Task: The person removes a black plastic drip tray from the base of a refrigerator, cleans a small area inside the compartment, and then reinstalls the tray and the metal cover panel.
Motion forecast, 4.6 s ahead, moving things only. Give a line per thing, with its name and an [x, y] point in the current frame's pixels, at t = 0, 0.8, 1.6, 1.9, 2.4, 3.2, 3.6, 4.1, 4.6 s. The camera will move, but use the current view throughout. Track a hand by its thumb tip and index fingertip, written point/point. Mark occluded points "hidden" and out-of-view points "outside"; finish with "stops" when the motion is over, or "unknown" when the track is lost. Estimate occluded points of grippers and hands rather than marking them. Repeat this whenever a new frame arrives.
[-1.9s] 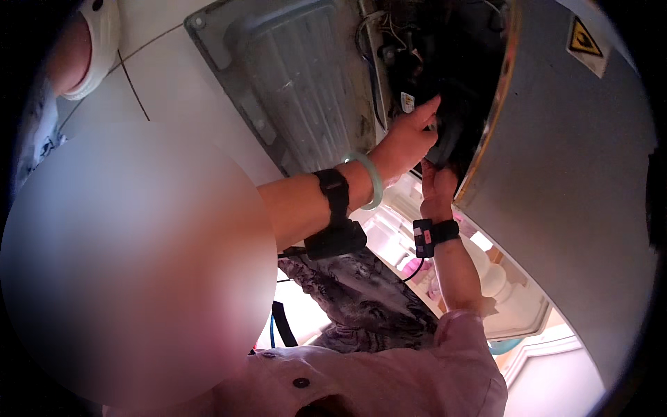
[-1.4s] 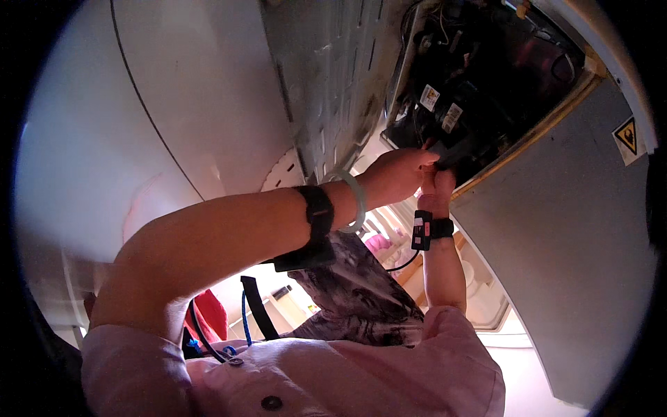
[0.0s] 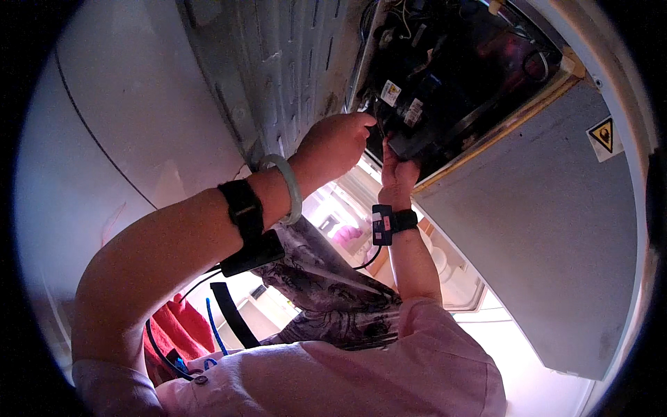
black plastic drip tray: [452, 117] [450, 117] [445, 117] [441, 119] [424, 109] [412, 96] [406, 97] [391, 87] [391, 91]
left hand: [357, 137]/[370, 123] [327, 100]/[333, 93] [315, 100]/[321, 94] [312, 101]/[319, 99] [302, 132]/[307, 129] [208, 157]/[209, 148] [221, 167]/[213, 162] [200, 183]/[195, 179] [196, 193]/[193, 187]
right hand: [412, 143]/[414, 132] [412, 140]/[414, 129] [410, 145]/[409, 134] [410, 158]/[405, 150] [399, 149]/[395, 140] [396, 137]/[396, 126] [395, 134]/[392, 125] [380, 127]/[378, 123] [391, 127]/[379, 120]

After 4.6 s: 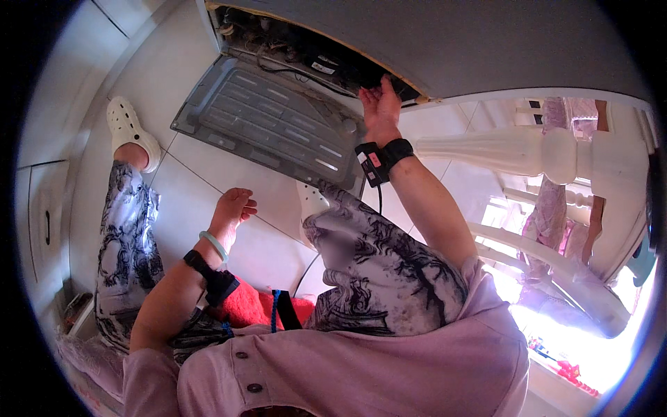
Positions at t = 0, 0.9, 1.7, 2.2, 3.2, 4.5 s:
black plastic drip tray: [344, 65] [343, 60] [333, 59] [332, 61] [329, 60] [323, 59]
left hand: [246, 193]/[250, 194] [246, 189]/[251, 189] [293, 42]/[293, 25] [293, 30]/[295, 24] [287, 24]/[291, 19] [284, 12]/[293, 13]
right hand: [384, 78]/[378, 84] [381, 80]/[376, 78] [382, 72]/[384, 66] [381, 70]/[378, 65] [371, 77]/[374, 71] [371, 78]/[368, 72]

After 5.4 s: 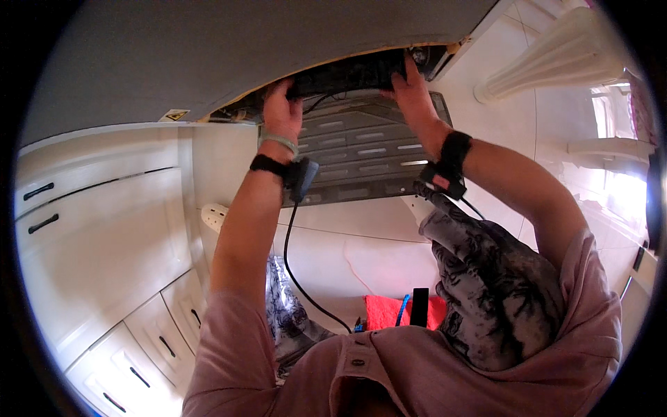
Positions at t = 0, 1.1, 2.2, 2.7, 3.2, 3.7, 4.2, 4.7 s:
black plastic drip tray: [346, 76] [301, 173] [292, 314] [291, 329] [287, 361] [341, 389] [479, 388] hidden
left hand: [285, 79]/[285, 75] [276, 219]/[268, 205] [271, 335]/[264, 324] [256, 354]/[256, 338] [237, 371]/[239, 353] [250, 401]/[244, 371] outside [267, 383]/[300, 355]
right hand: [393, 72]/[398, 51] [368, 159]/[357, 129] [295, 268]/[265, 279] [309, 298]/[299, 260] [317, 363]/[302, 315] [431, 386]/[419, 352] [614, 349]/[592, 333] unknown

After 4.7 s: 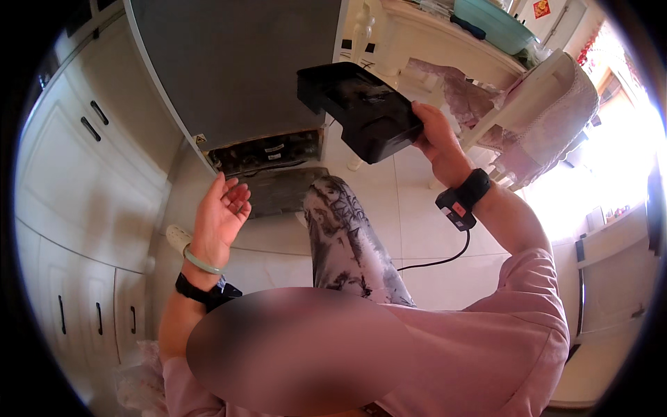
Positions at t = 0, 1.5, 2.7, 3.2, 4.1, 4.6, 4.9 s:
black plastic drip tray: [360, 108] [490, 55] [515, 3] [526, 9] [533, 17] [546, 6] outside
left hand: [221, 175]/[234, 182] [245, 178]/[250, 179] [229, 228]/[233, 228] [228, 252]/[232, 252] [243, 285]/[247, 283] [246, 280]/[250, 280] [247, 278]/[250, 277]
right hand: [415, 102]/[403, 109] [524, 80]/[517, 73] [545, 27]/[543, 21] [560, 29]/[558, 27] [548, 5]/[554, 13] outside outside

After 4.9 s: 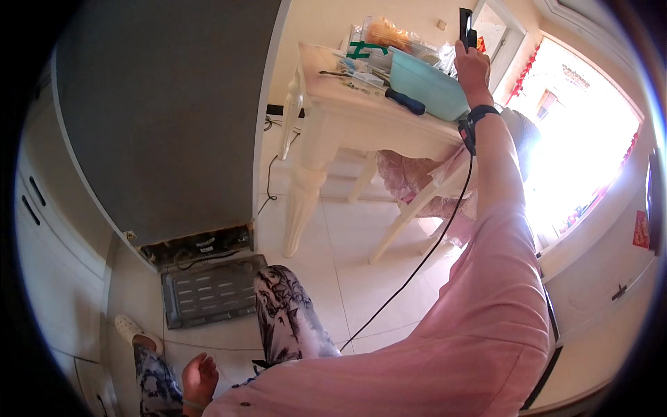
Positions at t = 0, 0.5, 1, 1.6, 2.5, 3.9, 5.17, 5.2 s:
black plastic drip tray: [467, 36] [448, 28] [470, 45] [429, 77] [196, 324] [172, 306] [173, 317] [173, 317]
left hand: [200, 357]/[203, 355] [197, 359]/[200, 358] [197, 363]/[200, 360] [203, 343]/[206, 341] [160, 337]/[173, 332] [169, 328]/[162, 325] [164, 327]/[160, 326] [164, 327]/[159, 326]
right hand: [461, 55]/[461, 48] [455, 62]/[447, 51] [481, 64]/[479, 47] [456, 118]/[462, 97] [216, 298]/[210, 294] [202, 319]/[195, 331] [198, 334]/[192, 344] [198, 334]/[191, 345]

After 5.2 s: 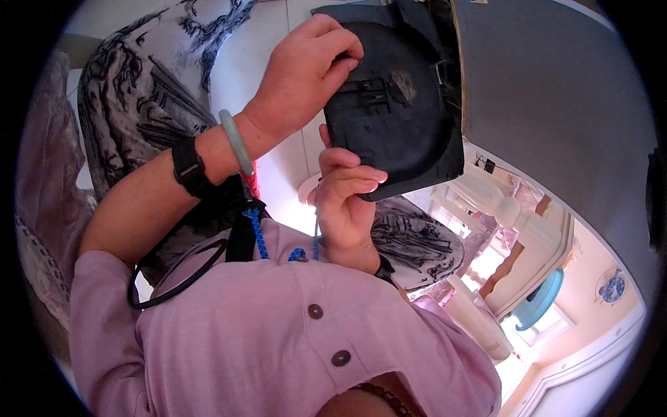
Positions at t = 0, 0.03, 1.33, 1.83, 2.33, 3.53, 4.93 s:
black plastic drip tray: [391, 99] [390, 99] [372, 99] [384, 95] [361, 94] [310, 84] [307, 86]
left hand: [349, 62]/[352, 53] [349, 61]/[353, 52] [339, 82]/[342, 74] [343, 99]/[343, 82] [323, 104]/[324, 85] [278, 55]/[291, 71] [275, 65]/[278, 79]
right hand: [365, 156]/[324, 126] [365, 156]/[324, 126] [340, 155]/[330, 158] [356, 150]/[343, 146] [345, 151]/[323, 147] [361, 112]/[357, 98] [440, 62]/[452, 52]

